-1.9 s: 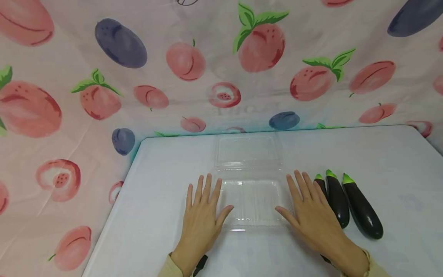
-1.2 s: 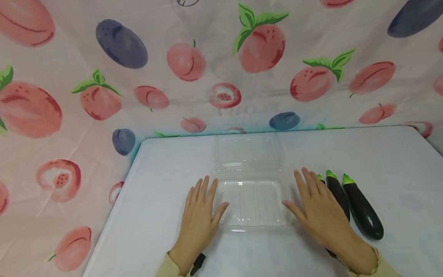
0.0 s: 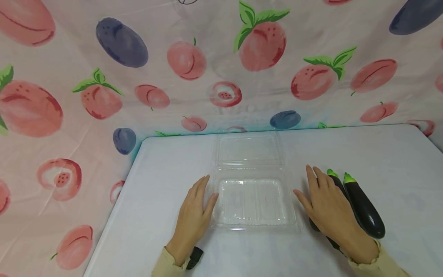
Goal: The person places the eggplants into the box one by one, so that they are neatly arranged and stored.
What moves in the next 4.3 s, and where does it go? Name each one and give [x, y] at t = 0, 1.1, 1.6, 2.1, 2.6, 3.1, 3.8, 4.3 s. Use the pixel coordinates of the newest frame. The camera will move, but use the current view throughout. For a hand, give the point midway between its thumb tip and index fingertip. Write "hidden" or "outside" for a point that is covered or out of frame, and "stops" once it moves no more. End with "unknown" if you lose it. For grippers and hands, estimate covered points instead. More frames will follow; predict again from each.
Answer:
dark purple eggplant with green stem: [319, 199] [319, 199] [319, 199] [319, 199] [315, 202] [315, 201] [313, 197] [311, 193]
right hand: [303, 180] [306, 185] [308, 190] [308, 192] [309, 190] [309, 188] [308, 184] [308, 179]

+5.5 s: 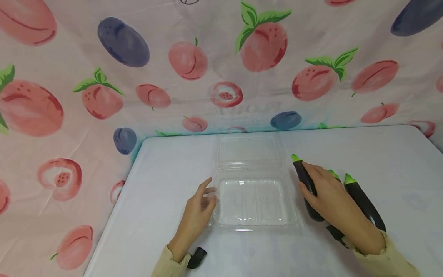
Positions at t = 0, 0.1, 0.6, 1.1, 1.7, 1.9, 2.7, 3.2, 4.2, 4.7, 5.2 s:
dark purple eggplant with green stem: [308, 188] [306, 187] [296, 185] [286, 185] [276, 187] [275, 187] [269, 185] [264, 184] [255, 184] stops
right hand: [302, 174] [300, 173] [289, 171] [278, 171] [267, 176] [266, 179] [262, 182] [256, 183] [244, 183] stops

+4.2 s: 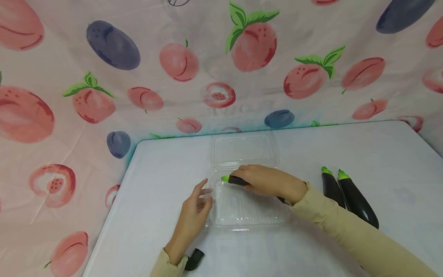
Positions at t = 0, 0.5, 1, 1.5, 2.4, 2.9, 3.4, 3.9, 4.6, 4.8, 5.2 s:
right hand: [239, 183] [238, 183] [238, 186] [238, 186] [243, 184] [253, 181] [258, 179] [267, 179] [278, 179] [283, 179] [294, 182]

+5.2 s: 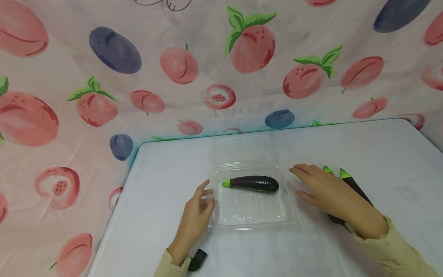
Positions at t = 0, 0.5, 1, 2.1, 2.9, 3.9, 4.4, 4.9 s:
dark purple eggplant with green stem: [335, 194] [335, 194] [335, 194] [335, 194] [333, 194] [329, 196] [325, 188] [318, 183]
right hand: [295, 181] [303, 183] [313, 185] [323, 184] [324, 185] [322, 187] [318, 182] [310, 178]

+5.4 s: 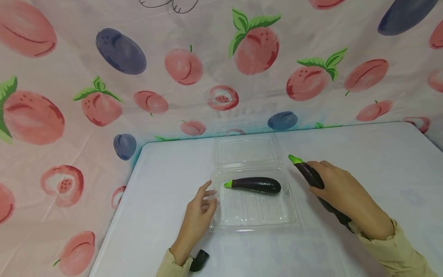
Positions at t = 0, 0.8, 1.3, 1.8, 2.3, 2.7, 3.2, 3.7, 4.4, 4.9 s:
dark purple eggplant with green stem: [316, 181] [308, 180] [296, 178] [282, 180] [272, 181] [268, 183] [263, 186] [260, 190] [257, 193] [255, 194]
right hand: [308, 177] [300, 176] [290, 176] [279, 179] [270, 182] [265, 182] [261, 185] [258, 188] [256, 193] [252, 195]

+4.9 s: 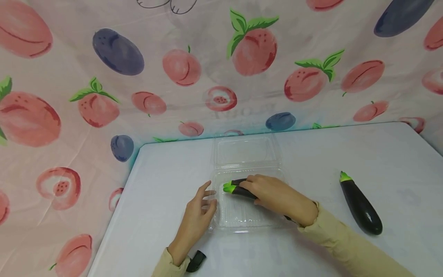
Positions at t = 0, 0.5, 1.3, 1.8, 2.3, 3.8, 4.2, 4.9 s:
right hand: [251, 196] [248, 196] [248, 197] [251, 196] [257, 192] [288, 186] [299, 184] [318, 187]

